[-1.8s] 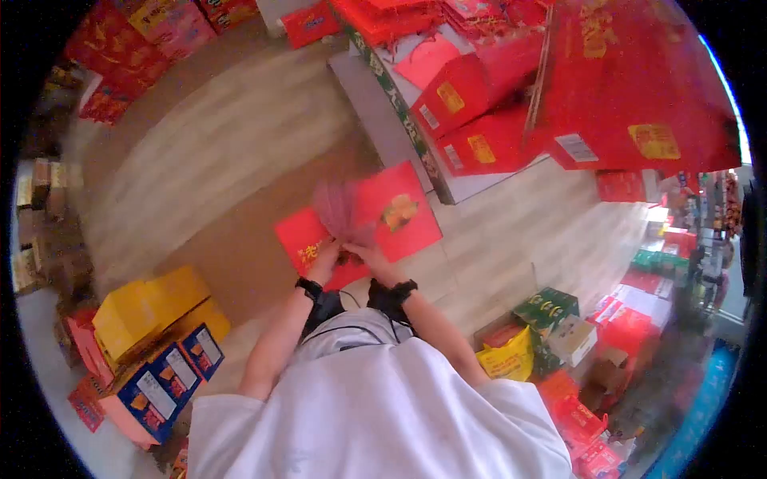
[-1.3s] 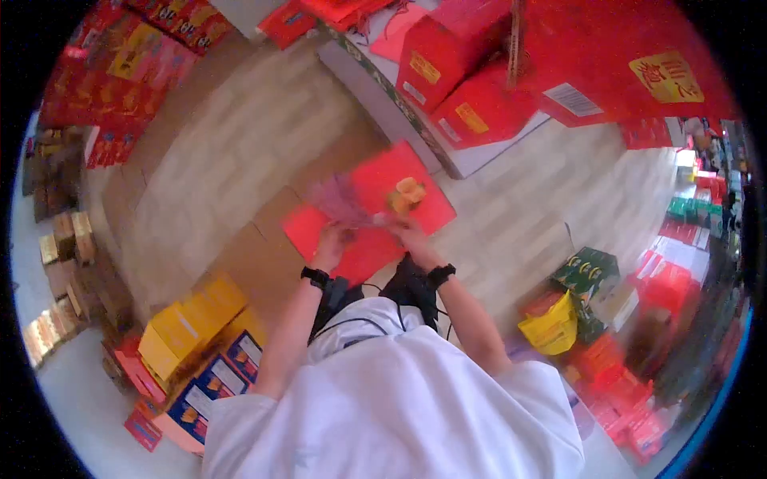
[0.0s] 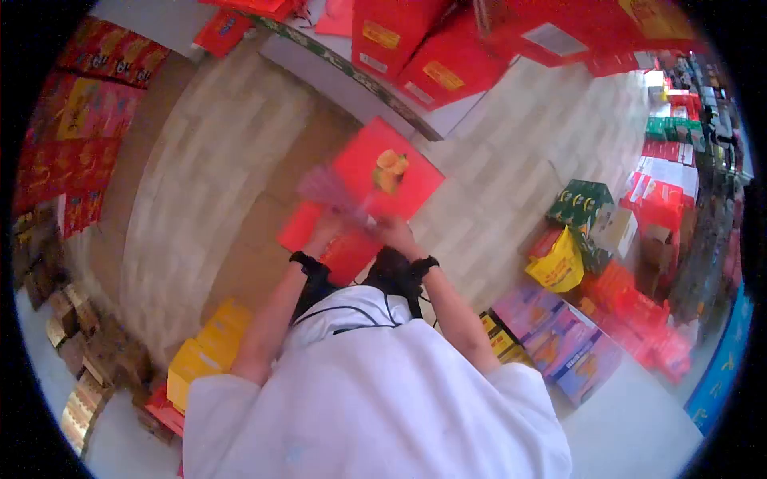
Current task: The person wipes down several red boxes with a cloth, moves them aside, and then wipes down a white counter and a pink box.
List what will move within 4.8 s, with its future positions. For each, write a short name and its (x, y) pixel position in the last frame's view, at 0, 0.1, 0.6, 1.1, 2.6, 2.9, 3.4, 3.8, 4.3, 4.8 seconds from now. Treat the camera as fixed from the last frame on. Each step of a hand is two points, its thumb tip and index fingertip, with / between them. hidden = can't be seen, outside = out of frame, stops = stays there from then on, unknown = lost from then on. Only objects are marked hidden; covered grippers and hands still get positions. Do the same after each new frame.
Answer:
pink cleaning cloth: (334, 198) (341, 198) (369, 216) (364, 216) (475, 330) (472, 302) (366, 305) (295, 219) (368, 215) (417, 222)
left hand: (346, 209)/(347, 207) (337, 209)/(338, 209) (389, 222)/(389, 231) (395, 248)/(397, 256) (479, 336)/(476, 326) (475, 319)/(471, 317) (262, 371)/(243, 366) (317, 302)/(306, 287) (358, 279)/(351, 268) (389, 312)/(380, 308)
right hand: (369, 224)/(373, 220) (383, 226)/(387, 224) (428, 251)/(429, 255) (390, 237)/(388, 235) (482, 328)/(478, 325) (478, 275)/(473, 272) (434, 244)/(408, 245) (391, 214)/(375, 206) (437, 234)/(430, 226) (481, 224)/(471, 217)

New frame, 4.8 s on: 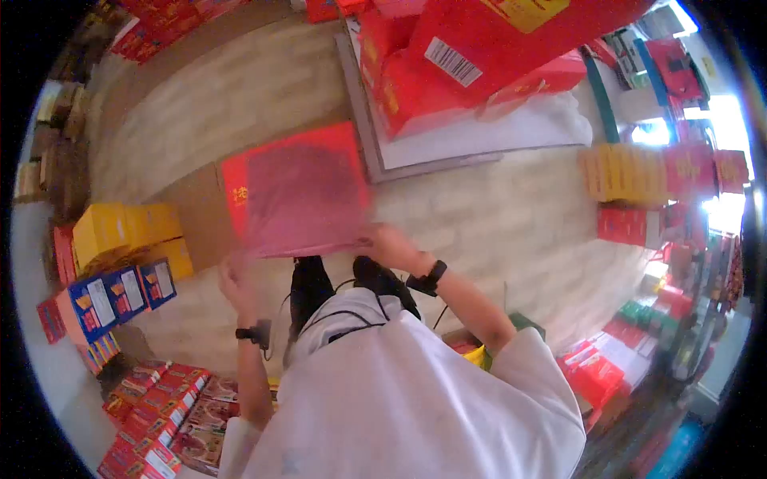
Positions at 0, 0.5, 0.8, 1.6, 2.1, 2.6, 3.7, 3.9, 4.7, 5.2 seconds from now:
pink cleaning cloth: (304, 204) (359, 270) (434, 306) (607, 266) (657, 232) (670, 192) (676, 155) (674, 146) (662, 90) (658, 70)
left hand: (237, 257)/(234, 249) (259, 306)/(255, 298) (329, 318)/(330, 318) (595, 257)/(588, 257) (655, 233)/(653, 231) (669, 196)/(669, 194) (679, 151)/(679, 150) (677, 140)/(677, 140) (656, 80)/(655, 80) (651, 57)/(650, 58)
right hand: (357, 245)/(354, 235) (437, 271)/(432, 262) (514, 285)/(511, 278) (622, 266)/(620, 263) (658, 238)/(659, 235) (669, 204)/(669, 198) (674, 170)/(673, 168) (673, 162)/(672, 160) (669, 106)/(670, 106) (664, 79)/(664, 79)

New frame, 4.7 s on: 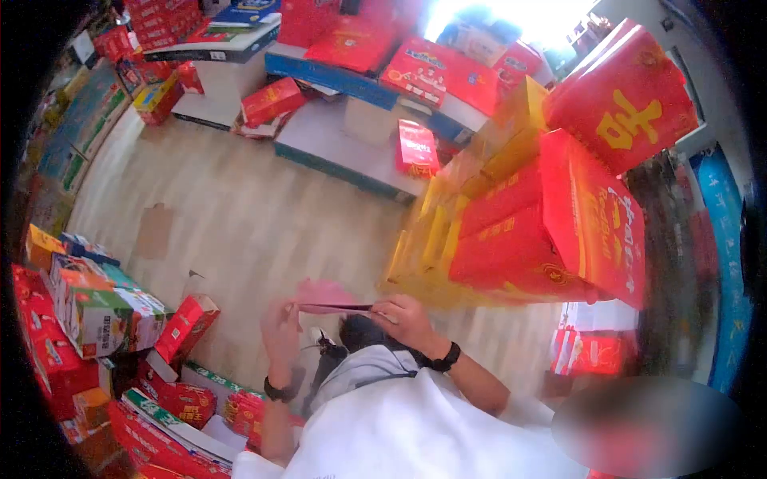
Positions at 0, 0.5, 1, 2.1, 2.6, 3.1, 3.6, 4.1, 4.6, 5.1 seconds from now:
pink cleaning cloth: (328, 298) (285, 182) (264, 93) (292, 45) (281, 45) (241, 26) (237, 32) (222, 20) (237, 37) (242, 35)
left hand: (296, 305)/(296, 302) (249, 177)/(252, 179) (238, 106)/(239, 107) (281, 59)/(287, 43) (268, 53)/(276, 41) (225, 33)/(233, 22) (222, 39)/(228, 26) (209, 23)/(209, 24) (230, 47)/(235, 37) (236, 43)/(241, 35)
right hand: (375, 314)/(378, 307) (317, 166)/(317, 161) (291, 100)/(293, 97) (287, 51)/(305, 39) (274, 53)/(289, 43) (242, 33)/(257, 25) (238, 40)/(251, 30) (227, 21)/(236, 15) (232, 47)/(241, 36) (238, 40)/(249, 31)

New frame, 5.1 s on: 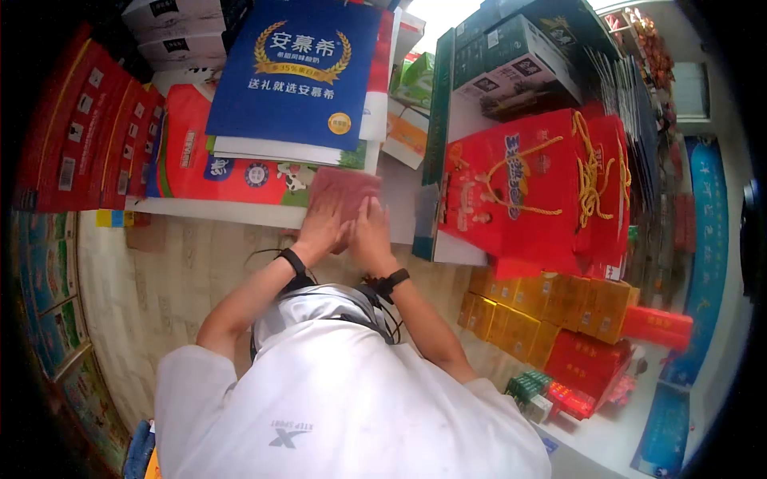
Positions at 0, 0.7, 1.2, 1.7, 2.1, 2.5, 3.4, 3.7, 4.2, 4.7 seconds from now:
pink cleaning cloth: (345, 195) (354, 175) (365, 171) (367, 165) (364, 180) (337, 208) (254, 217) (232, 214) (260, 213) (244, 210)
left hand: (346, 221)/(341, 190) (378, 207)/(368, 166) (372, 192)/(371, 158) (373, 186)/(370, 152) (366, 235)/(364, 186) (333, 262)/(341, 217) (255, 249)/(250, 219) (242, 247)/(230, 215) (271, 252)/(265, 214) (249, 245)/(246, 214)
right hand: (352, 220)/(368, 194) (371, 171)/(372, 149) (372, 155)/(370, 143) (373, 163)/(376, 140) (365, 211)/(374, 178) (348, 234)/(355, 202) (286, 260)/(279, 222) (266, 250)/(256, 210) (288, 260)/(284, 224) (264, 257)/(253, 220)

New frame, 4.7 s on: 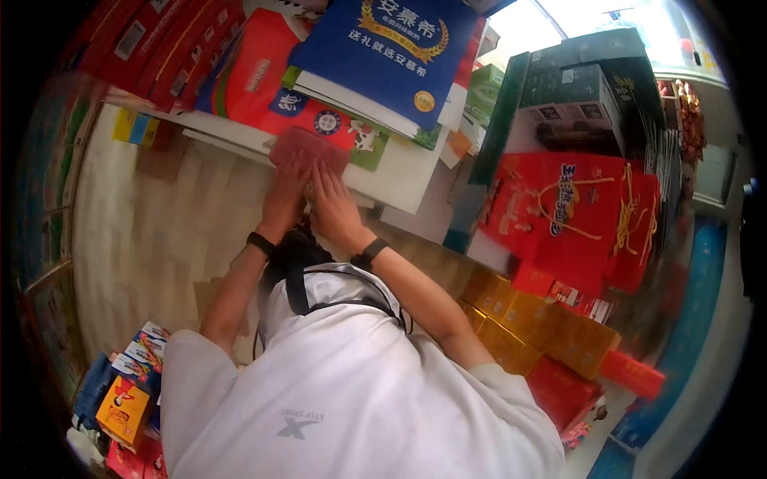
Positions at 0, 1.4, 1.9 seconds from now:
pink cleaning cloth: (309, 152) (268, 133) (383, 181)
left hand: (300, 190)/(310, 157) (284, 172)/(277, 131) (365, 224)/(387, 188)
right hand: (314, 206)/(318, 164) (287, 184)/(283, 150) (383, 221)/(394, 196)

